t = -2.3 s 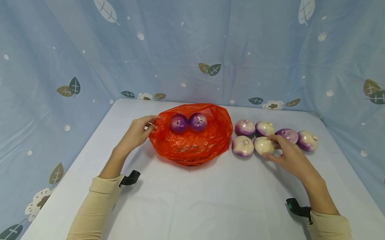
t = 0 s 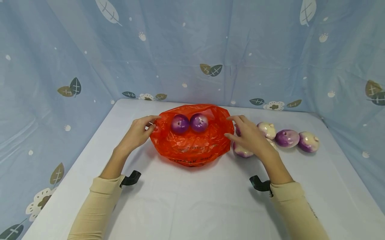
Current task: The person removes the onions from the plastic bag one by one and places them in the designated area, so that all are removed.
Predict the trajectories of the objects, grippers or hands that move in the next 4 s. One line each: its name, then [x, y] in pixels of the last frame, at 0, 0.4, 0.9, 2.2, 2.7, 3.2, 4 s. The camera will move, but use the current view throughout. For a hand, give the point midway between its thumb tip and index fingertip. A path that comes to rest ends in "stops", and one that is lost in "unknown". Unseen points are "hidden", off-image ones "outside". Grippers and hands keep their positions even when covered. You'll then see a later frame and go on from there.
right hand: [226, 128] [215, 127] [207, 127] [196, 122] [195, 122] [197, 123] [197, 126]

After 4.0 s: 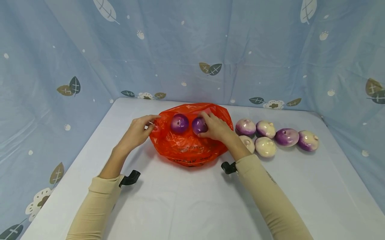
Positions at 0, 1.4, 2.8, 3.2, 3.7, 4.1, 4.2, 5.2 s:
purple onion: [200, 126] [210, 125] [241, 128] [251, 130] [261, 132] [272, 134] [275, 134] [286, 144]
right hand: [196, 125] [206, 126] [240, 130] [251, 132] [261, 134] [273, 136] [275, 136] [288, 146]

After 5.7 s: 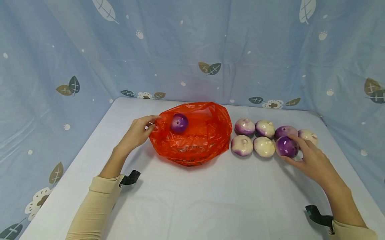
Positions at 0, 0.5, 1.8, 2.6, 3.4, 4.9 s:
right hand: [289, 149] [288, 151] [287, 149] [288, 145] [274, 135] [225, 129]

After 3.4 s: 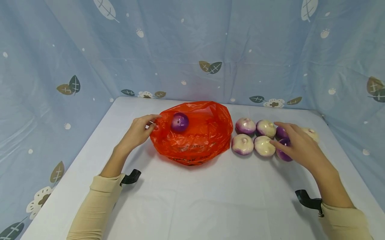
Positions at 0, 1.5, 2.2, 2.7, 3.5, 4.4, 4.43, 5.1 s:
right hand: [275, 135] [225, 128] [208, 133] [202, 132] [195, 131] [182, 127] [182, 127] [177, 126]

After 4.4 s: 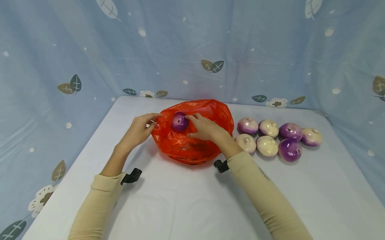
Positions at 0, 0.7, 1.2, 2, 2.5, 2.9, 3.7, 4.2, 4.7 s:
purple onion: [180, 121] [182, 122] [185, 123] [187, 125] [189, 128] [191, 129] [194, 129] [198, 128] [208, 126]
right hand: [183, 126] [178, 125] [182, 125] [183, 127] [184, 129] [186, 130] [189, 130] [194, 129] [203, 127]

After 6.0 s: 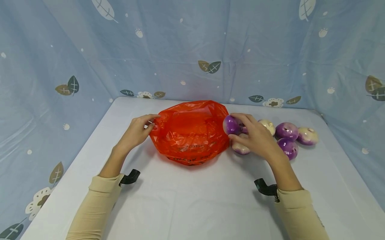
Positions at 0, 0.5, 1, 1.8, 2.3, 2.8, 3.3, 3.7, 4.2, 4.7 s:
purple onion: [232, 125] [242, 126] [250, 128] [265, 130] [279, 132] [291, 135] [305, 139] [310, 145] [310, 150] [309, 153]
right hand: [230, 127] [240, 128] [250, 130] [265, 133] [279, 134] [293, 137] [306, 139] [311, 145] [311, 151] [309, 153]

